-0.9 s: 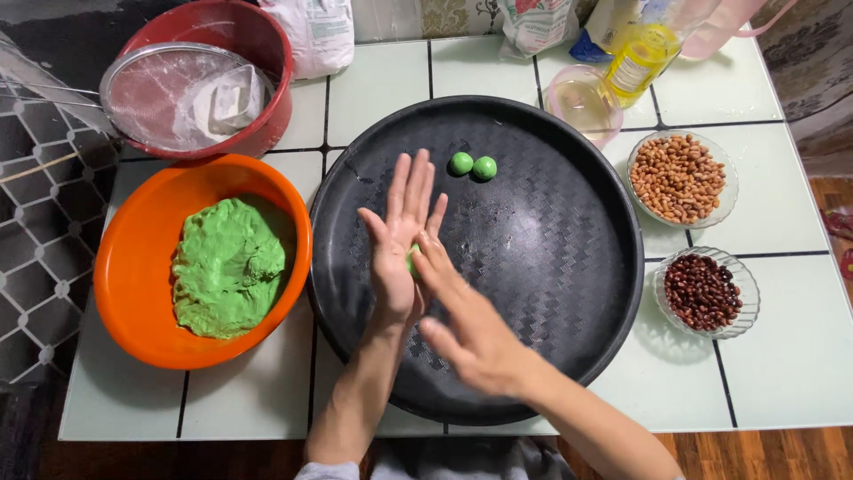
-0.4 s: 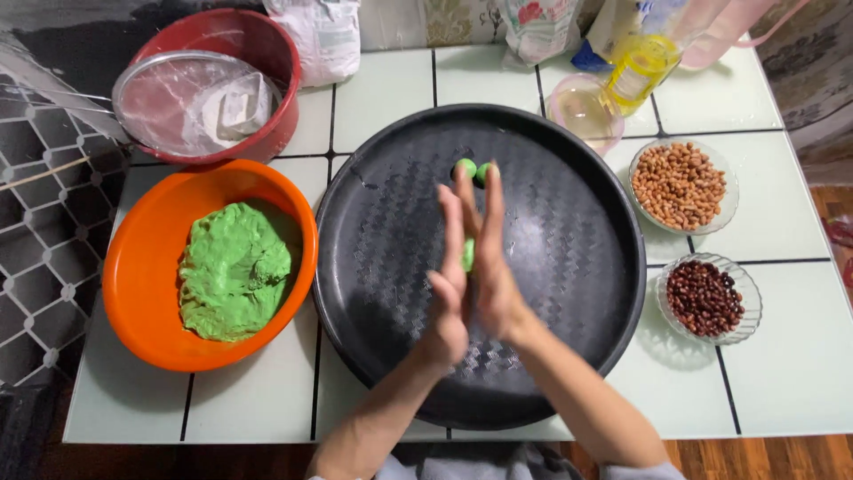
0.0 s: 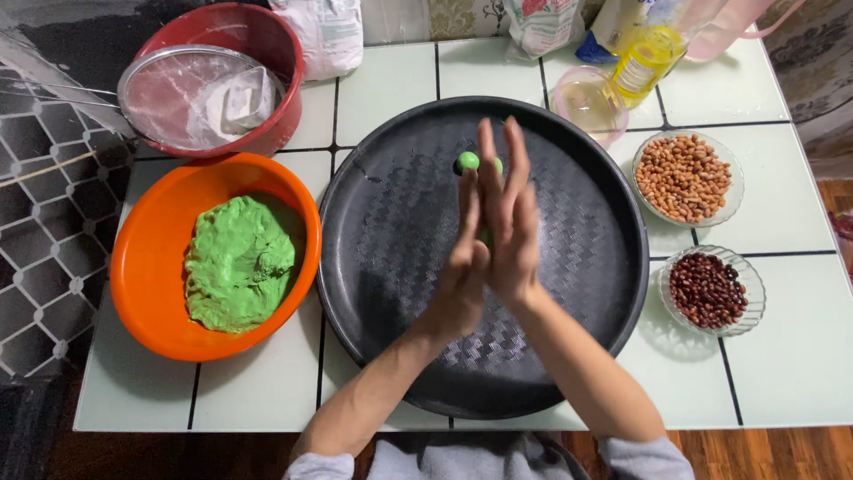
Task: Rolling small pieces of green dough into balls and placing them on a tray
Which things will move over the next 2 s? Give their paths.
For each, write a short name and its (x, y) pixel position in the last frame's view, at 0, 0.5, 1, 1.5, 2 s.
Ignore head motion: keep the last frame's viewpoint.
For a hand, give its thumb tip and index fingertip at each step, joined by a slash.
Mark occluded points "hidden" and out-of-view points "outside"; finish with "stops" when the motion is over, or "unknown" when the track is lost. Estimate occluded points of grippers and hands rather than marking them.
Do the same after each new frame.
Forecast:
small piece of green dough: (484, 237) (476, 244) (468, 251) (439, 224) (461, 211)
left hand: (480, 247)/(467, 176) (456, 208)/(465, 142) (445, 242)/(473, 134) (429, 203)/(456, 185) (466, 218)/(464, 187)
right hand: (521, 216)/(508, 142) (509, 194)/(533, 121) (545, 178)/(568, 127) (497, 186)/(509, 160) (463, 229)/(495, 186)

